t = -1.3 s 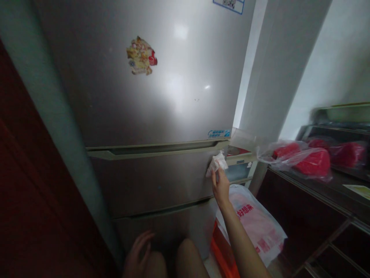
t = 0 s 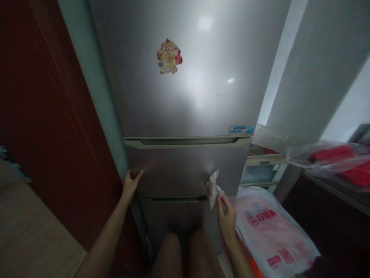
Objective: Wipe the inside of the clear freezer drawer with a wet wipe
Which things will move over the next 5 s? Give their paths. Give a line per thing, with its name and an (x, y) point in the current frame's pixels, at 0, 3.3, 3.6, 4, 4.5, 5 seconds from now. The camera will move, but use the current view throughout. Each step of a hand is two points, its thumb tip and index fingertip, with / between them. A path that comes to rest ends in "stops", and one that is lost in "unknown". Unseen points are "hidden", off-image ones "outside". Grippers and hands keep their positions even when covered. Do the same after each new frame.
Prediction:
white wet wipe: (214, 188) hidden hidden (258, 228) (243, 216) (242, 220)

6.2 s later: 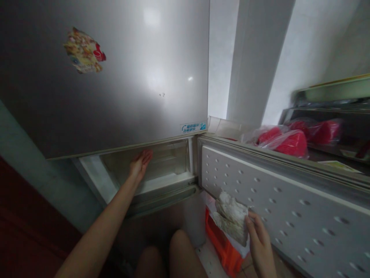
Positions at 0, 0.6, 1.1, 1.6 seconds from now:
white wet wipe: (231, 217) (245, 213) (260, 210) hidden
clear plastic freezer drawer: (148, 165) (144, 166) (140, 176) (137, 187)
left hand: (145, 152)/(146, 152) (143, 160)/(145, 161) (141, 178)/(143, 178) (137, 210)/(139, 208)
right hand: (246, 219)/(242, 217) (259, 217)/(255, 215) (277, 215)/(275, 211) unknown

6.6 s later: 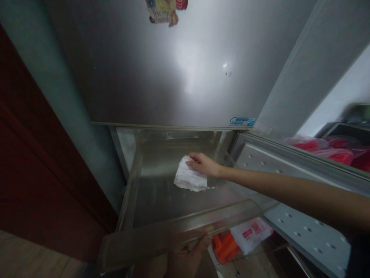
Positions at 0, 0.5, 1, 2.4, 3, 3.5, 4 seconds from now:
white wet wipe: (190, 175) (188, 177) (189, 177) (184, 182) (184, 182) (182, 178) (183, 179)
left hand: (209, 230)/(210, 230) (210, 231)/(210, 230) (208, 229)/(210, 231) (192, 240)/(189, 242) (190, 240)/(188, 242) (190, 242)/(188, 242) (191, 239)/(188, 243)
right hand: (187, 163)/(190, 165) (187, 168)/(182, 160) (193, 177)/(187, 179) (197, 183)/(187, 182) (201, 185)/(195, 183) (196, 178)/(193, 177) (201, 185)/(190, 185)

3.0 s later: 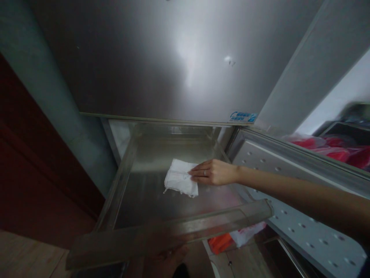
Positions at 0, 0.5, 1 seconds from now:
right hand: (198, 182)/(192, 180) (194, 174)/(191, 174) (198, 182)/(187, 182)

